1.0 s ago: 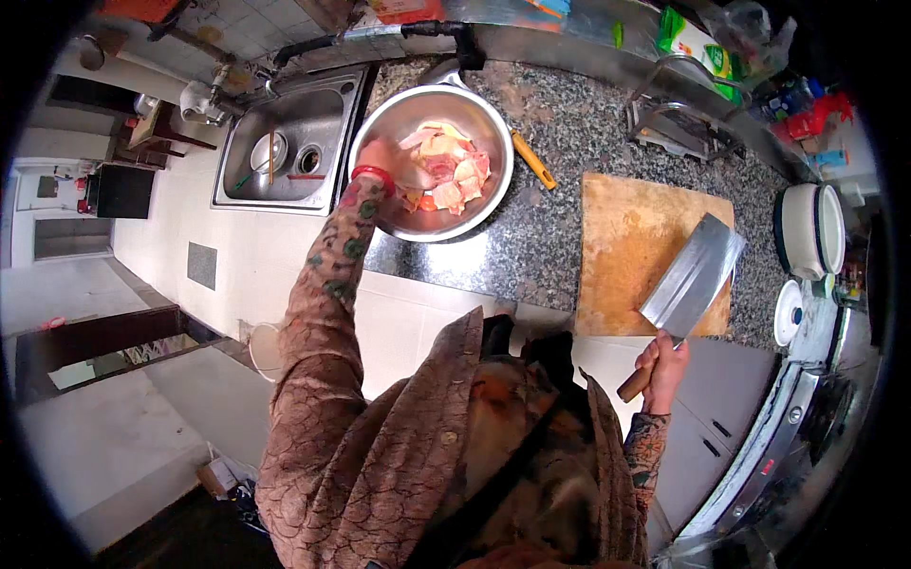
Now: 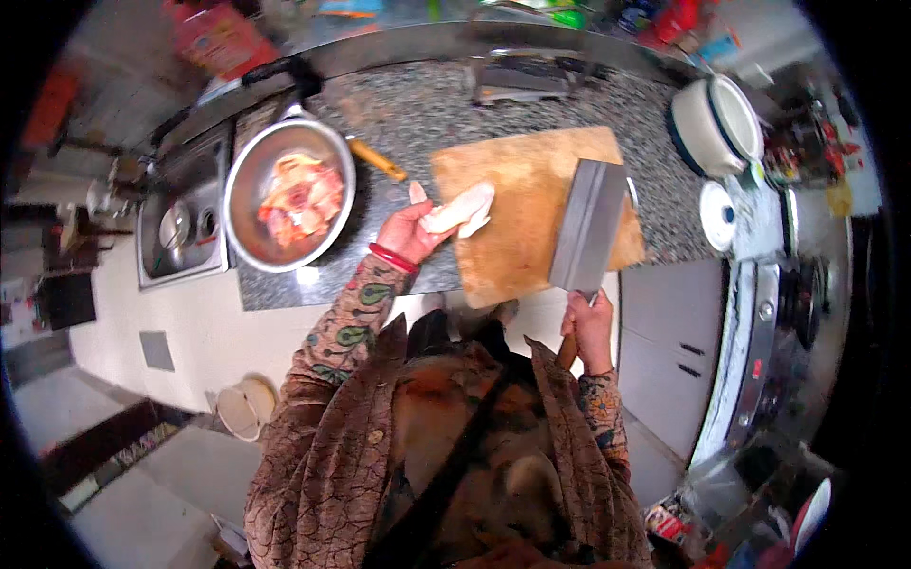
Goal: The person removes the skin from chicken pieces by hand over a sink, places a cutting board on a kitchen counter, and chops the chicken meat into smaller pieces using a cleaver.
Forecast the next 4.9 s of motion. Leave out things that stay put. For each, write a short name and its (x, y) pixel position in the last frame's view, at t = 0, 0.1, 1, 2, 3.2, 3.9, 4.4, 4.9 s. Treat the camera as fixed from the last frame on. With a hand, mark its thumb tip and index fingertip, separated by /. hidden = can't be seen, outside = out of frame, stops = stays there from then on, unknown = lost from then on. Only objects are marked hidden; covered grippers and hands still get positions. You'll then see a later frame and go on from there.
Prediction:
steel cleaver with wooden handle: (588, 230) (603, 236) (521, 171) (527, 171) (502, 195) (588, 232) (549, 249) (466, 222)
pale raw chicken wing: (461, 211) (502, 201) (513, 215) (509, 216) (509, 227) (515, 212) (531, 204) (429, 170)
left hand: (425, 200)/(441, 196) (471, 199)/(483, 194) (512, 239)/(512, 227) (507, 238)/(507, 227) (488, 233)/(484, 232) (499, 222)/(487, 214) (539, 230)/(522, 190) (434, 203)/(401, 171)
right hand: (573, 293)/(575, 293) (586, 297)/(586, 297) (549, 225)/(554, 221) (558, 219)/(565, 215) (531, 247)/(538, 245) (589, 286)/(591, 288) (562, 295)/(560, 296) (495, 276)/(504, 277)

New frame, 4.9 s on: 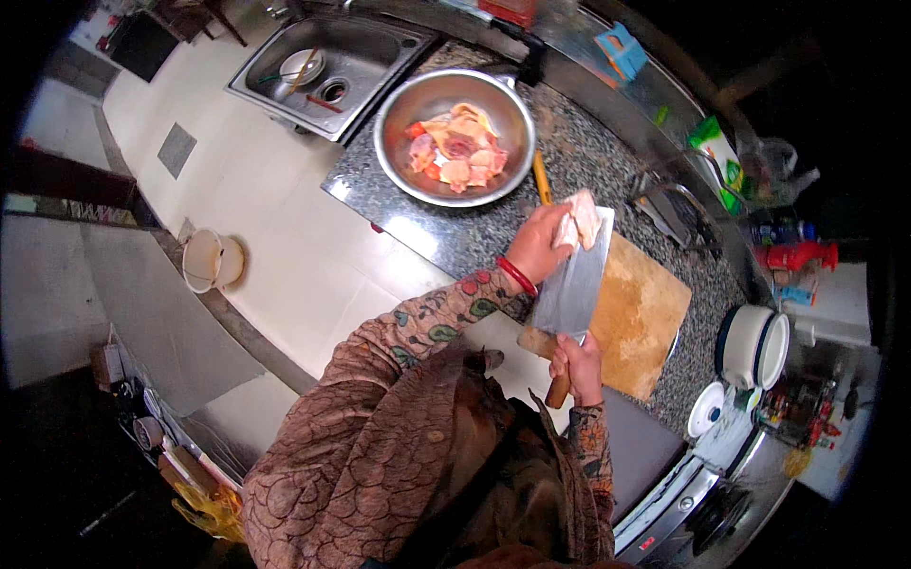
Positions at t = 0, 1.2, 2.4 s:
steel cleaver with wooden handle: (574, 279) (583, 261) (592, 479)
pale raw chicken wing: (578, 220) (495, 166) hidden
left hand: (568, 247)/(568, 205) (429, 107)/(426, 103) (490, 357)/(495, 357)
right hand: (563, 333)/(567, 339) (561, 312)/(564, 318) (553, 490)/(547, 494)

